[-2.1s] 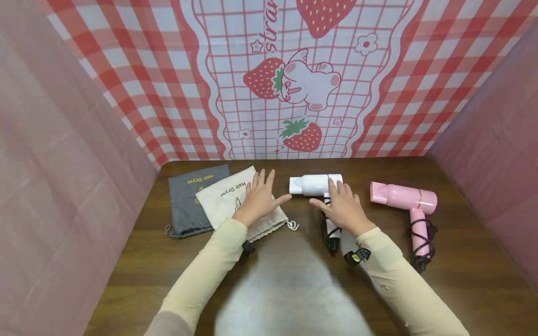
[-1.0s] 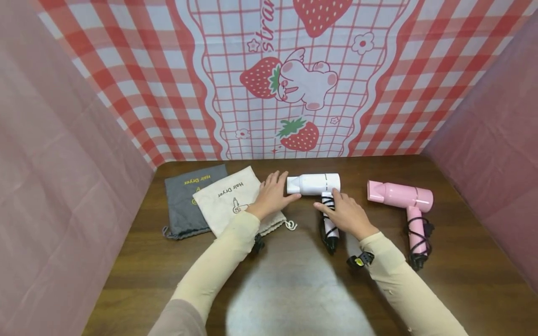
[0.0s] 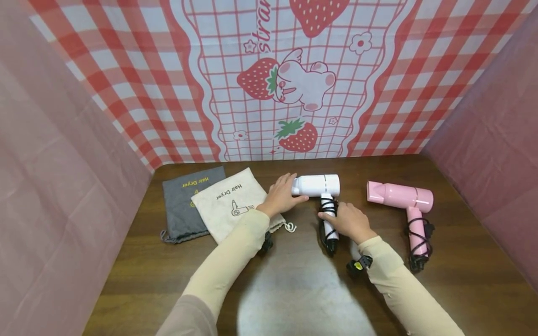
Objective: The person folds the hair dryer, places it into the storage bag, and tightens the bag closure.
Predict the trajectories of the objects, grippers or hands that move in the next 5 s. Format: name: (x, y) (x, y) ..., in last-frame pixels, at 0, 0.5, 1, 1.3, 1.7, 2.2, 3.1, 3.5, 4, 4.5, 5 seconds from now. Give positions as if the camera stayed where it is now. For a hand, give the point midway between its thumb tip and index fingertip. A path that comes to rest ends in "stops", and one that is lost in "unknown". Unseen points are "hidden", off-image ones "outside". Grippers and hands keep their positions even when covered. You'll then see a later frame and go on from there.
white folding hair dryer with black cord: (321, 193) (321, 193) (322, 192) (322, 192) (322, 193) (321, 190) (312, 188) (305, 189) (299, 189) (296, 188) (291, 188)
left hand: (306, 185) (310, 186) (311, 184) (313, 184) (313, 185) (310, 182) (301, 182) (294, 184) (288, 187) (282, 188) (279, 190)
right hand: (333, 213) (331, 218) (330, 220) (329, 220) (331, 219) (329, 216) (324, 215) (321, 215) (317, 219) (315, 212) (312, 211)

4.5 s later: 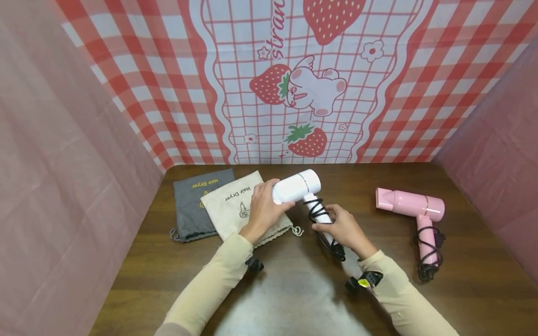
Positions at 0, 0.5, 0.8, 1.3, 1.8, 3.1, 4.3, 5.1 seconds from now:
white folding hair dryer with black cord: (304, 191) (300, 192) (300, 192) (299, 192) (299, 195) (291, 209) (286, 213) (285, 211)
right hand: (323, 216) (320, 215) (319, 216) (322, 215) (323, 217) (317, 226) stops

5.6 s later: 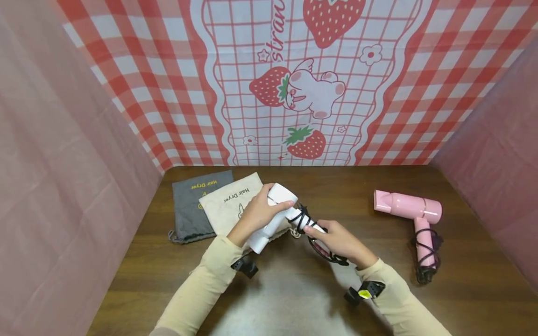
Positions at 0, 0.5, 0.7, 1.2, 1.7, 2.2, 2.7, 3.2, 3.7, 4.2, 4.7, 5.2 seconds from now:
left hand: (288, 191) (285, 189) (286, 189) (284, 186) (284, 188) (282, 187) (282, 186) (282, 188) (279, 192) (280, 194) (276, 195) (275, 195)
right hand: (312, 231) (310, 226) (311, 228) (310, 224) (311, 221) (309, 219) (309, 218) (309, 218) (307, 216) stops

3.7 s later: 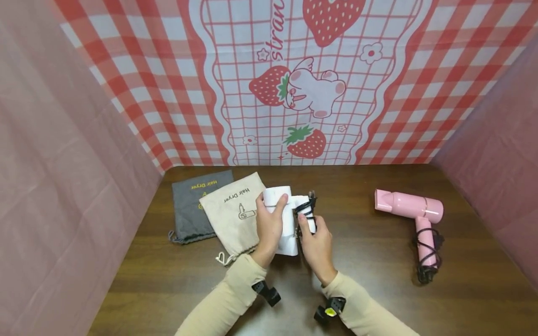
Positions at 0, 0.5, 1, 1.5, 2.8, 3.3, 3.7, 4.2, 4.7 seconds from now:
white folding hair dryer with black cord: (289, 218) (289, 219) (288, 219) (287, 218) (289, 222) (293, 219) (296, 218) (299, 217) (301, 217)
left hand: (280, 192) (280, 194) (276, 195) (275, 195) (277, 200) (279, 200) (278, 201) (276, 204) (276, 211)

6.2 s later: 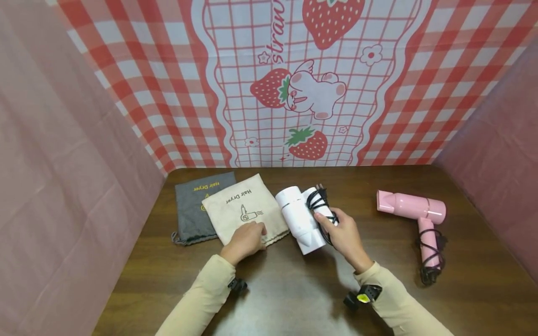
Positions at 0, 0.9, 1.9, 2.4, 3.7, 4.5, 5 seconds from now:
white folding hair dryer with black cord: (305, 217) (306, 219) (309, 222) (309, 230) (301, 244) (300, 247) (296, 247)
cream drawstring storage bag: (245, 212) (246, 212) (247, 211) (251, 209) (256, 215) stops
left hand: (270, 241) (268, 242) (270, 224) (272, 204) (284, 212) (296, 206) (300, 206)
right hand: (324, 212) (325, 214) (328, 217) (327, 223) (317, 237) (312, 238) (305, 236)

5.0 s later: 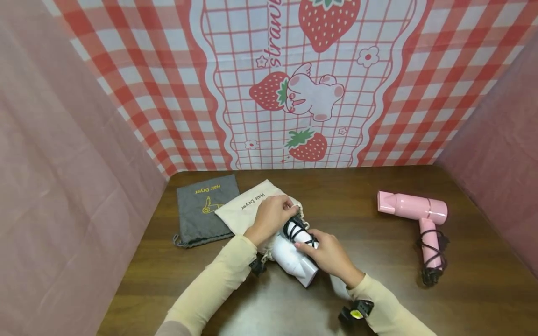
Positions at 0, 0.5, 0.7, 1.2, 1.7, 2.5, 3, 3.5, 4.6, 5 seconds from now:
left hand: (300, 207) (299, 215) (295, 220) (291, 232) (291, 229) (289, 225) (293, 222) (295, 221) (296, 231) (296, 232)
right hand: (305, 237) (308, 235) (311, 235) (311, 235) (312, 236) (318, 245) (317, 236) (308, 228) (305, 234) (317, 229)

